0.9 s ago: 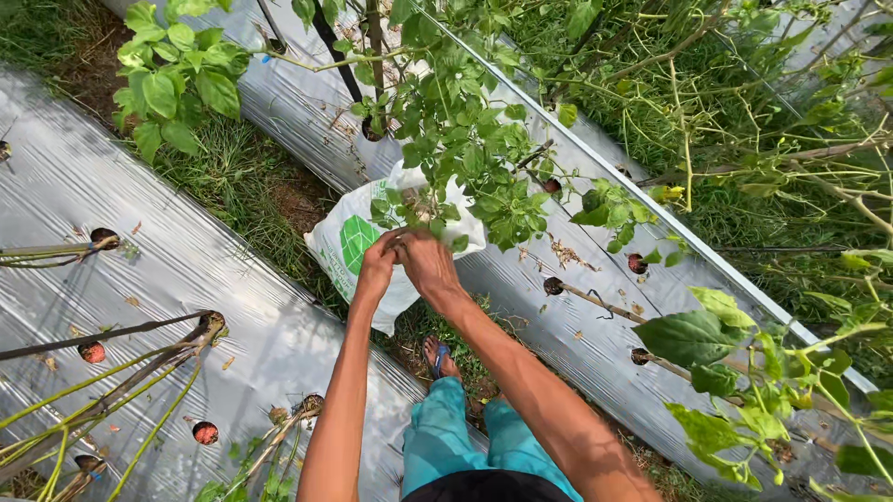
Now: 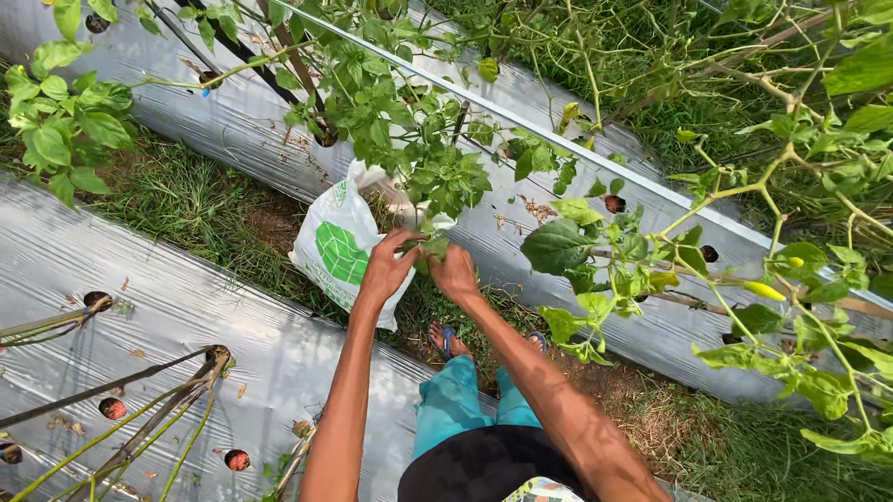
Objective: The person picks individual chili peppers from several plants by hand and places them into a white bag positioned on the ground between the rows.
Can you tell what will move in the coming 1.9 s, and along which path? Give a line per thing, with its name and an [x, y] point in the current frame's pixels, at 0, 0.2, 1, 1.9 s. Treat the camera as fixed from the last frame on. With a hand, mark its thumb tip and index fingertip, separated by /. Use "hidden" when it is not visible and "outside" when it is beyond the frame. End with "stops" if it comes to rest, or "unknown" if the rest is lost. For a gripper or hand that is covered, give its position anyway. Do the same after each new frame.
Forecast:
white plastic bag with green logo: [360, 248] [367, 248] [359, 249] [381, 256]
leafy green chili sprig: [431, 247] [417, 243] [324, 260] hidden
left hand: [431, 247]/[431, 234] [424, 246]/[425, 235] [333, 275]/[323, 253] [448, 315]/[456, 307]
right hand: [427, 262]/[424, 265] [437, 267]/[428, 260] [427, 230]/[434, 225] [551, 162]/[566, 159]

